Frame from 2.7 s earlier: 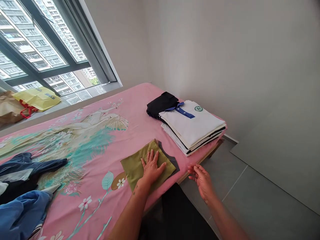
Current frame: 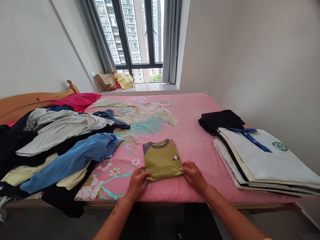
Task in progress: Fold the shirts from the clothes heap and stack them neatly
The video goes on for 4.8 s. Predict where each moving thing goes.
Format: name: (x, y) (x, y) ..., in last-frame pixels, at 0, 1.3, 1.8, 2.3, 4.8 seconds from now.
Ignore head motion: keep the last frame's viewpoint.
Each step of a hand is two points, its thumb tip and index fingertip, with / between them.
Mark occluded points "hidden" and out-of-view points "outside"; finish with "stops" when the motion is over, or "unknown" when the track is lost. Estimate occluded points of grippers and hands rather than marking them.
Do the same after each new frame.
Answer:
olive green panda T-shirt: (162, 161) (166, 176) (162, 181) (235, 144) hidden
left hand: (145, 179)/(150, 176) (151, 182)/(151, 180) (151, 182)/(153, 185) (216, 141)/(216, 140) (55, 175)/(52, 175)
right hand: (185, 172)/(180, 171) (184, 177)/(187, 177) (186, 181)/(182, 181) unknown

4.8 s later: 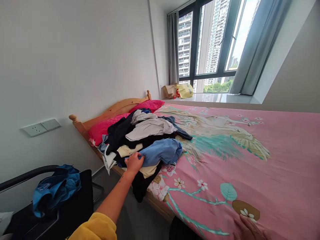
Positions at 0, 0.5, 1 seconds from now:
light blue polo shirt: (161, 151) (175, 177) outside
left hand: (143, 157)/(141, 156) (190, 212)/(191, 200) outside

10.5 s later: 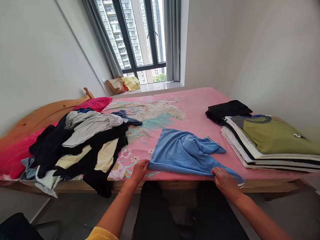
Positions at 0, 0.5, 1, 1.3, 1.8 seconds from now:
left hand: (149, 162)/(151, 162) (148, 165)/(153, 163) (152, 163)/(158, 163) (150, 165)/(156, 162) (153, 168)/(155, 169)

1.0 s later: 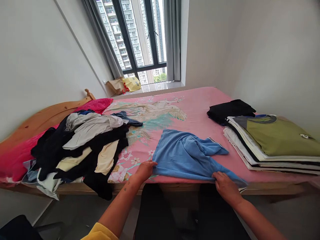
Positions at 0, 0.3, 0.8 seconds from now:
left hand: (152, 166)/(158, 165) (150, 167)/(156, 164) (153, 171)/(155, 171)

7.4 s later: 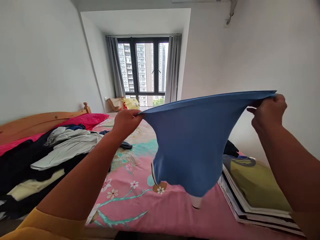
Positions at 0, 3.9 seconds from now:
light blue polo shirt: (193, 140) (150, 187)
left hand: (142, 111)/(137, 119) (104, 205)/(105, 210)
right hand: (269, 93)/(261, 93) (194, 238)/outside

